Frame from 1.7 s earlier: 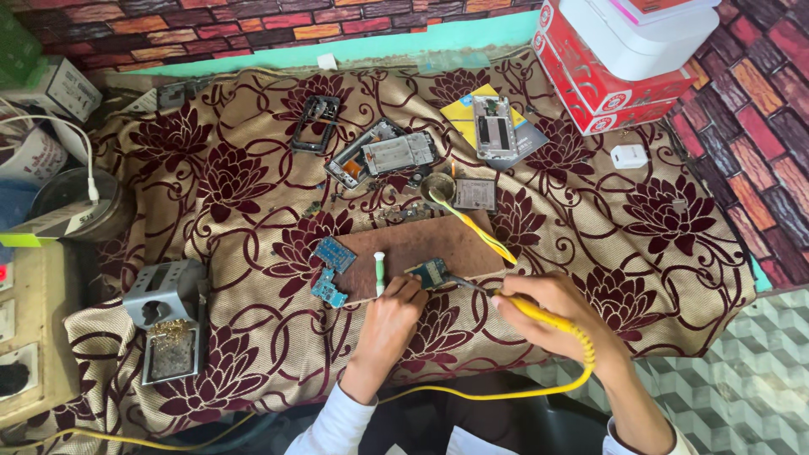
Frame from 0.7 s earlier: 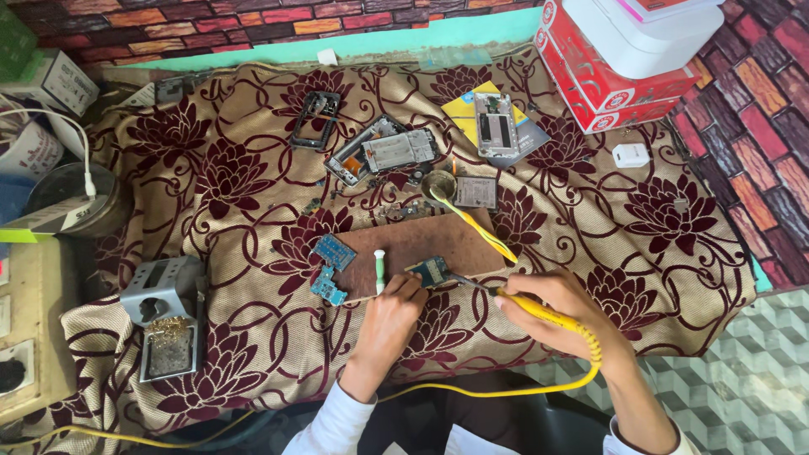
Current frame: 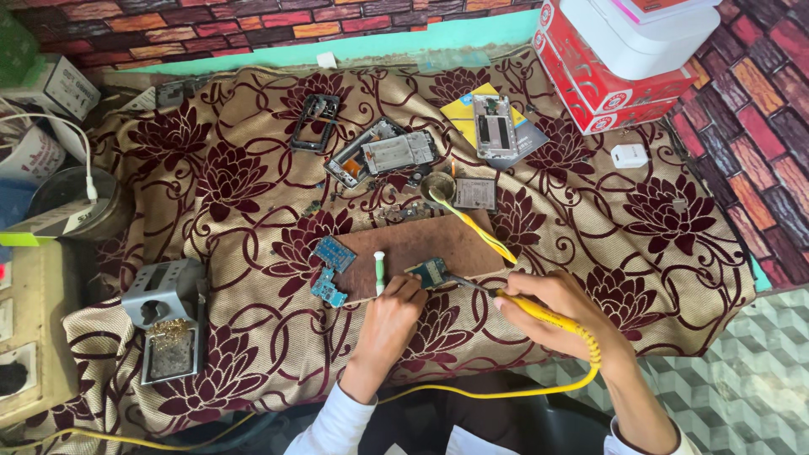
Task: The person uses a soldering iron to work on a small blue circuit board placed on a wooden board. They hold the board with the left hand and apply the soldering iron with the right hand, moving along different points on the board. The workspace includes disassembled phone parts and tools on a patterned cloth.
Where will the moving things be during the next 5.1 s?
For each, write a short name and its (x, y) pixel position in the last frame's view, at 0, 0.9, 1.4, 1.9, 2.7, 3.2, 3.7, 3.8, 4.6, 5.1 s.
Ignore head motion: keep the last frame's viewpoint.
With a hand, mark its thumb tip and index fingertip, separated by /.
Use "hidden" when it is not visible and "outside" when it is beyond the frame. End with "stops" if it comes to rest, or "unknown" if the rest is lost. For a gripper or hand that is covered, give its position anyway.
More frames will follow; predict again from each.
yellow soldering iron: (521, 303) (532, 294) (532, 290) (528, 292) (528, 295) (531, 286) (534, 293) (535, 287) (539, 281) (539, 279)
left hand: (411, 306)/(418, 298) (425, 314)/(430, 304) (422, 319)/(428, 307) stops
right hand: (500, 305)/(518, 310) (513, 294)/(526, 295) (509, 289)/(525, 292) (508, 290)/(527, 296) (506, 298)/(526, 302) (509, 287)/(528, 295) (512, 298)/(526, 298) (512, 290)/(530, 296) (522, 290)/(530, 290) (525, 289)/(531, 289)

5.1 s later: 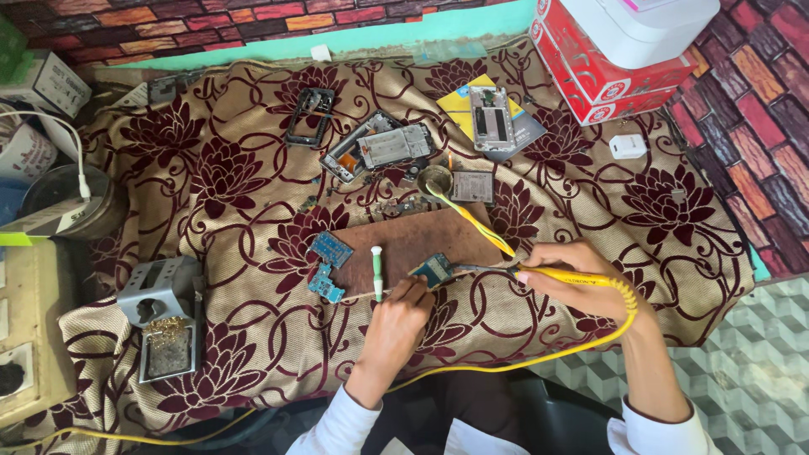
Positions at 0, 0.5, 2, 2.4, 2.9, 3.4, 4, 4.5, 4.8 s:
right hand: (524, 282)/(530, 282) (527, 283)/(530, 281) (522, 278)/(532, 281) (518, 268)/(534, 279) (521, 260)/(537, 276) (521, 269)/(531, 278) (524, 266)/(537, 277) (526, 262)/(539, 276) (526, 282)/(530, 280)

